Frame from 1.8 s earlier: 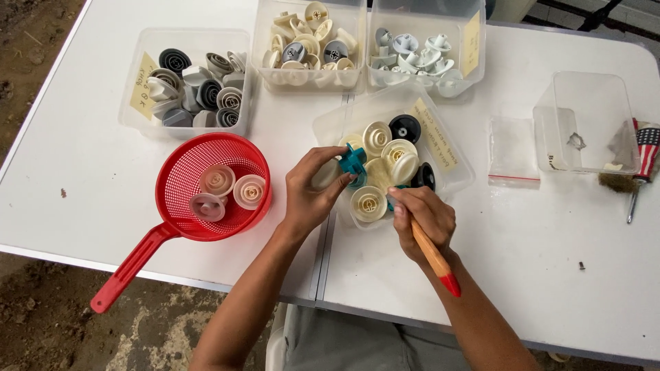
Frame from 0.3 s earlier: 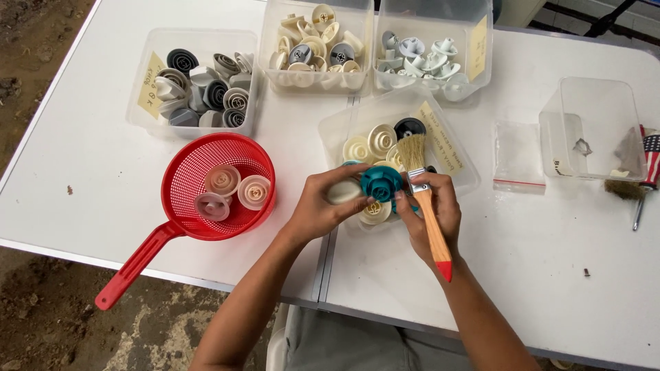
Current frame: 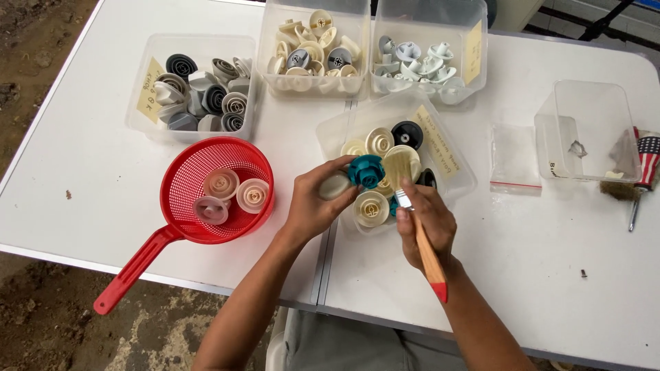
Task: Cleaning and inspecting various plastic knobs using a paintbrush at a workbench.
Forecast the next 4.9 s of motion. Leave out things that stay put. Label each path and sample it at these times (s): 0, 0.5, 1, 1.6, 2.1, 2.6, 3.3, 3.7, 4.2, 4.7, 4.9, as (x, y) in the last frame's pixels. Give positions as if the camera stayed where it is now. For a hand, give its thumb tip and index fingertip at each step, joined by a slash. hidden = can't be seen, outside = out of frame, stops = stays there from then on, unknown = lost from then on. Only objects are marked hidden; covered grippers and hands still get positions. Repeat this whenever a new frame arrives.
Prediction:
wooden paintbrush with red tip: (418, 225) (402, 222) (402, 228) (414, 223) (404, 227) (407, 234) (405, 228) (418, 221) (424, 222) (425, 215) (425, 213)
teal plastic knob: (365, 171) (355, 165) (356, 162) (360, 161) (358, 163) (353, 165) (359, 167) (362, 170) (353, 160) (371, 178) (377, 185)
cream plastic knob: (333, 185) (325, 181) (326, 179) (330, 180) (329, 181) (325, 180) (334, 185) (336, 188) (323, 179) (337, 194) (341, 204)
left hand: (361, 190)/(357, 157) (354, 183)/(344, 150) (354, 180)/(344, 149) (356, 180)/(346, 148) (356, 179)/(346, 148) (352, 175)/(346, 146) (347, 175)/(356, 158) (346, 175)/(361, 161) (347, 179)/(340, 147) (359, 196)/(365, 170) (359, 194)/(371, 178)
right hand: (404, 209)/(403, 180) (382, 202)/(385, 189) (382, 207)/(378, 200) (400, 204)/(400, 187) (381, 205)/(380, 196) (387, 208)/(382, 203) (386, 201)/(384, 194) (404, 195)/(399, 184) (412, 201)/(410, 185) (409, 197)/(404, 178) (393, 198)/(405, 176)

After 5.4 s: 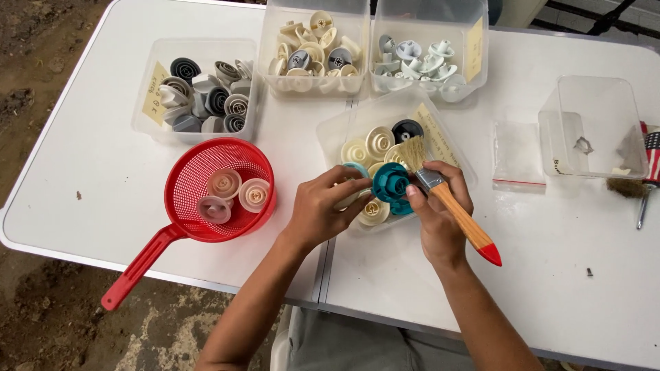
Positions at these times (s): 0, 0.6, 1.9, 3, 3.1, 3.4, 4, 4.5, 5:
wooden paintbrush with red tip: (447, 199) (427, 217) (411, 237) (424, 235) (430, 236) (428, 231) (428, 223) (430, 230) (422, 229)
teal plastic knob: (391, 182) (363, 170) (358, 173) (368, 177) (369, 177) (369, 176) (364, 176) stops
cream plastic knob: (349, 199) hidden (332, 186) (335, 189) (336, 190) (336, 191) (339, 190) (336, 184) (335, 184)
left hand: (367, 195)/(375, 183) (347, 170)/(355, 169) (354, 176)/(352, 174) (359, 179)/(364, 175) (359, 177)/(365, 174) (355, 175)/(361, 173) (355, 177)/(361, 172) (356, 177)/(362, 166) (350, 173)/(355, 164)
right hand: (408, 188)/(424, 169) (406, 200)/(394, 184) (393, 210)/(390, 207) (402, 205)/(395, 206) (412, 206)/(403, 197) (411, 201)/(398, 207) (405, 201)/(407, 186) (407, 204)/(403, 197) (403, 203)/(395, 197)

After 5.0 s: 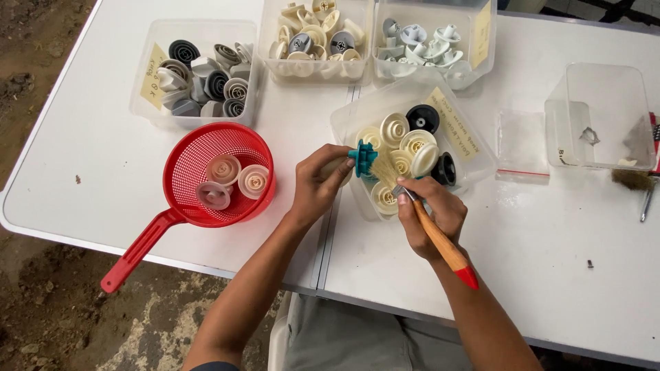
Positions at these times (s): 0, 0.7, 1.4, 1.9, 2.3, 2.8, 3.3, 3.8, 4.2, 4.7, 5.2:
wooden paintbrush with red tip: (423, 217) (420, 216) (409, 224) (426, 233) (429, 226) (428, 210) (430, 182) (425, 183) (414, 192) (423, 192) (433, 187)
teal plastic knob: (363, 159) (357, 161) (354, 161) (354, 163) (354, 162) (352, 159) (343, 151) stops
left hand: (351, 160)/(357, 151) (347, 157)/(356, 156) (347, 159)/(355, 158) (347, 159)/(356, 159) (347, 159)/(356, 158) (344, 157)/(354, 155) (338, 151)/(346, 148) stops
right hand: (405, 191)/(397, 185) (398, 186)/(392, 181) (390, 198)/(384, 191) (405, 204)/(395, 202) (412, 201)/(396, 193) (403, 186)/(396, 175) (396, 157)/(389, 152) (388, 161)/(381, 155) (379, 176)/(372, 166) (386, 169)/(379, 168) (398, 160)/(388, 160)

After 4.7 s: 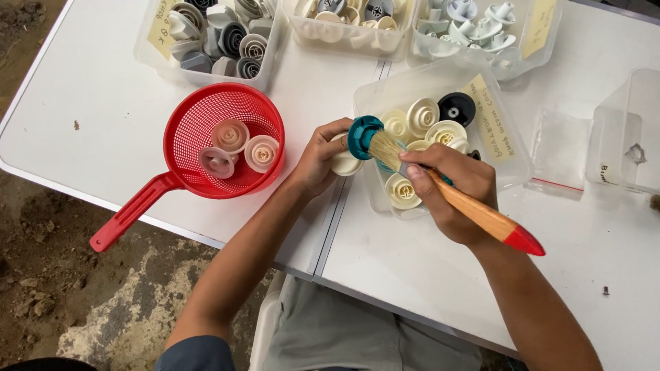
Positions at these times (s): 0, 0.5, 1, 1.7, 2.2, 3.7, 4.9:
wooden paintbrush with red tip: (450, 194) (462, 190) (433, 191) (428, 199) (425, 204) (434, 198) (438, 198)
teal plastic knob: (365, 137) (365, 134) (371, 133) (355, 119) (366, 124) (362, 127) (366, 131)
left hand: (359, 133)/(368, 130) (357, 132)/(366, 129) (360, 130)/(367, 130) (342, 121)/(346, 125) (354, 126)/(360, 125) (351, 125)/(357, 129) (355, 129)/(362, 133)
right hand: (411, 162)/(402, 160) (427, 154)/(415, 152) (398, 166)/(392, 159) (397, 169)/(392, 163) (394, 181)/(387, 168) (401, 167)/(399, 164) (408, 169)/(403, 164)

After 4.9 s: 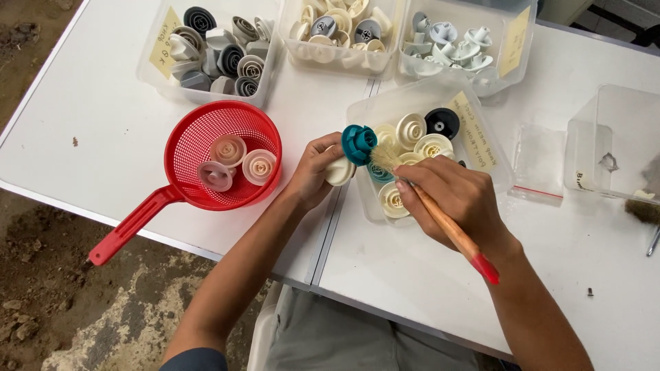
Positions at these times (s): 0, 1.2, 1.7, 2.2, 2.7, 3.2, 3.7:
wooden paintbrush with red tip: (429, 206) (462, 200) (457, 193) (444, 193) (436, 197) (452, 193) (456, 175)
teal plastic knob: (359, 144) (362, 145) (365, 141) (364, 142) (367, 142) (377, 147) (395, 149)
left hand: (349, 143)/(356, 147) (352, 145)/(359, 142) (356, 142)/(360, 130) (356, 148)/(354, 134) (364, 157)/(366, 147) (366, 159)/(371, 152) (376, 172)/(362, 134)
right hand: (400, 180)/(395, 175) (422, 168)/(410, 171) (425, 162)/(416, 153) (409, 165)/(402, 157) (403, 167)/(397, 169) (419, 162)/(417, 156) (408, 158)/(423, 150)

